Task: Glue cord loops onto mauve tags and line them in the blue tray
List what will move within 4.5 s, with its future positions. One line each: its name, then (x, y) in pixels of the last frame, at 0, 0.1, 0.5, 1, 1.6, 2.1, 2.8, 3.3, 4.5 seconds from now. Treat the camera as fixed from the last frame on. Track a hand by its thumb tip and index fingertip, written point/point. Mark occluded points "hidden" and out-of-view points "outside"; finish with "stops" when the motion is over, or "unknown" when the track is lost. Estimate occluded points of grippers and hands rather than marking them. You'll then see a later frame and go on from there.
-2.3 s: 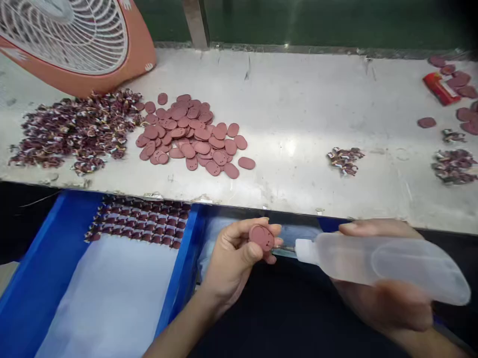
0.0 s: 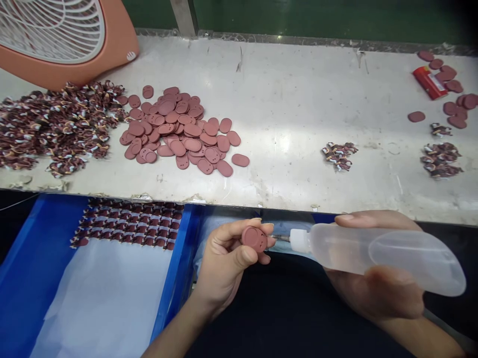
clear glue bottle with needle tip: hidden hidden (368, 205) (282, 153) (285, 157) stops
mauve oval tag: (255, 240) (255, 240) (242, 235) (227, 231) (253, 237) (278, 255) (273, 251) (269, 251) (278, 274)
small maroon and white cord loop piece: hidden hidden hidden hidden (355, 174) (295, 246) (284, 253) (282, 259) (301, 307)
left hand: (258, 248)/(257, 225) (258, 247)/(257, 226) (241, 240)/(238, 220) (227, 234)/(219, 212) (255, 233)/(252, 217) (274, 252)/(288, 254) (268, 243)/(281, 254) (267, 247)/(276, 260) (288, 295)/(291, 268)

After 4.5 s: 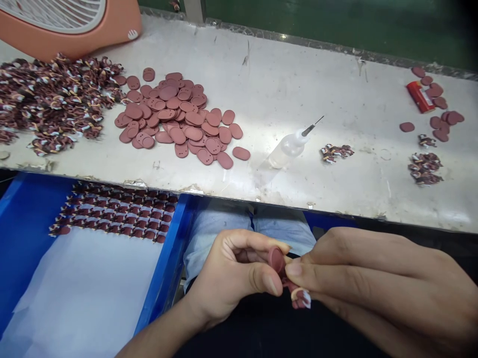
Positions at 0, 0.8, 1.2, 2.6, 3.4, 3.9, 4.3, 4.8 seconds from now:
clear glue bottle with needle tip: (288, 150) (288, 150) (288, 150) (288, 150) (288, 150) (288, 150) (290, 154) (275, 194)
mauve oval tag: (276, 262) (265, 230) (260, 232) (67, 242) (76, 239) (63, 239) (42, 240) (42, 240)
small maroon and white cord loop piece: (298, 293) (276, 238) (267, 237) (52, 253) (61, 246) (47, 243) (25, 239) (25, 239)
left hand: (288, 280)/(289, 257) (268, 226)/(274, 240) (254, 225)/(270, 234) (61, 244)/(54, 248) (69, 237)/(60, 241) (68, 201)/(46, 195) (185, 146)/(172, 130) (222, 222)/(222, 231)
right hand: (312, 288)/(289, 289) (288, 248)/(273, 249) (283, 248)/(271, 228) (233, 232)/(222, 231) (233, 226)/(218, 222) (270, 182)/(325, 134) (273, 169)/(288, 150) (252, 207)/(254, 194)

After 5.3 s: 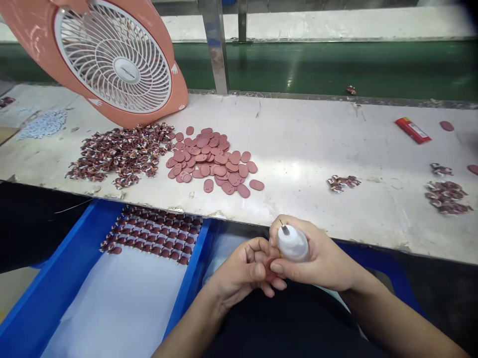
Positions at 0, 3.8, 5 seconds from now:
clear glue bottle with needle tip: (293, 244) (360, 247) (294, 182)
mauve oval tag: (270, 267) (253, 248) (259, 248)
left hand: (258, 270)/(273, 258) (251, 257)/(251, 237) (259, 243)/(259, 234)
right hand: (271, 272)/(277, 251) (460, 275)/(331, 224) (340, 196)/(332, 196)

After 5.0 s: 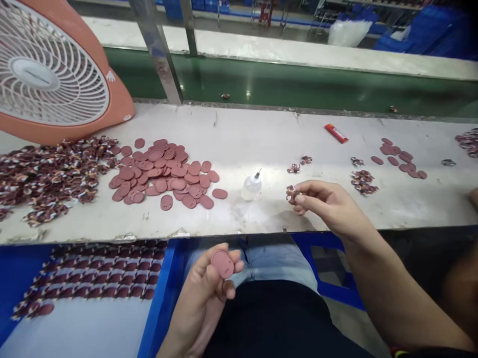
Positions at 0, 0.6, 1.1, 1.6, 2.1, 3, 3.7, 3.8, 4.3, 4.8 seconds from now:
mauve oval tag: (222, 264) (240, 269) (240, 267) (239, 268) (240, 266) (242, 273) (239, 255) (238, 255) (235, 252) (235, 253)
small maroon and white cord loop piece: (292, 194) (250, 261) (245, 266) (242, 268) (244, 270) (255, 298) (244, 259) (243, 259) (239, 257) (239, 258)
left hand: (219, 260)/(222, 247) (232, 263)/(248, 260) (233, 262)/(245, 262) (233, 260)/(244, 264) (234, 259)/(245, 258) (243, 284)/(247, 265) (236, 248)/(244, 246) (235, 248)/(243, 246) (230, 247)/(239, 249) (229, 248)/(237, 250)
right hand: (290, 196)/(286, 196) (260, 268)/(245, 265) (254, 270)/(243, 275) (250, 273)/(236, 278) (254, 270)/(235, 272) (274, 285)/(249, 282) (252, 259)/(238, 259) (251, 259)/(239, 260) (248, 257)/(237, 257) (247, 259)/(233, 258)

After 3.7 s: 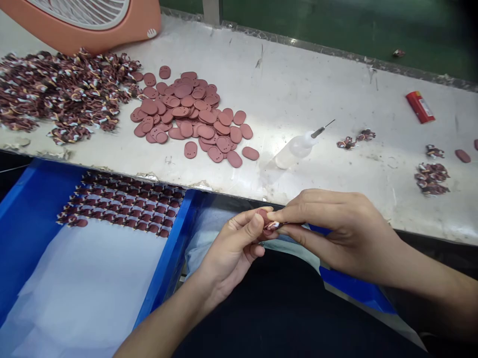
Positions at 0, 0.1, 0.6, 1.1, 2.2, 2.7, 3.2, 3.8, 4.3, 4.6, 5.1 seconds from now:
mauve oval tag: (264, 220) (263, 220) (261, 217) (260, 217) (241, 211) (202, 194) (81, 232) (90, 231) stops
small maroon and white cord loop piece: (273, 226) (272, 225) (267, 222) (267, 222) (252, 220) (196, 209) (72, 246) (83, 236) (83, 235) (82, 225) (82, 225)
left hand: (266, 212)/(271, 213) (264, 212)/(270, 213) (259, 209)/(265, 214) (258, 210)/(264, 215) (220, 204)/(252, 214) (200, 210)/(196, 214) (80, 236)/(78, 240) (88, 231)/(81, 233) (90, 228)/(83, 230) (72, 231)/(61, 234) (67, 227)/(56, 230)
right hand: (283, 228)/(269, 224) (282, 227)/(270, 225) (279, 225)/(267, 221) (279, 226)/(264, 221) (255, 225)/(238, 216) (211, 214)/(196, 203) (249, 206)/(232, 201) (251, 202)/(232, 189) (255, 202)/(248, 196) (252, 204)/(236, 191) (250, 203)/(239, 195)

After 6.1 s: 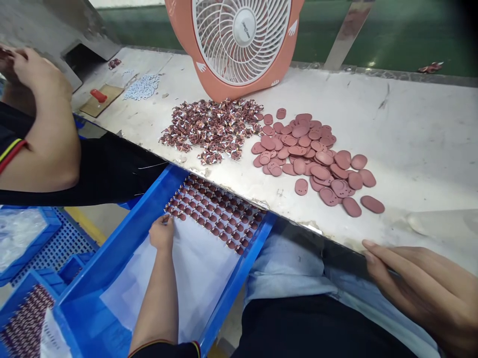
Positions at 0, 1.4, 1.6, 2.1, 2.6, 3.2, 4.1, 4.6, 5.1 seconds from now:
left hand: (172, 218)/(167, 218) (168, 211)/(162, 212) (168, 211)/(162, 211) (167, 211)/(160, 212) (190, 202)/(182, 192) (337, 189)/(346, 176) unknown
right hand: (366, 254)/(369, 250) (364, 250)/(366, 244) (365, 252)/(367, 241) (363, 250)/(365, 243) outside outside unknown

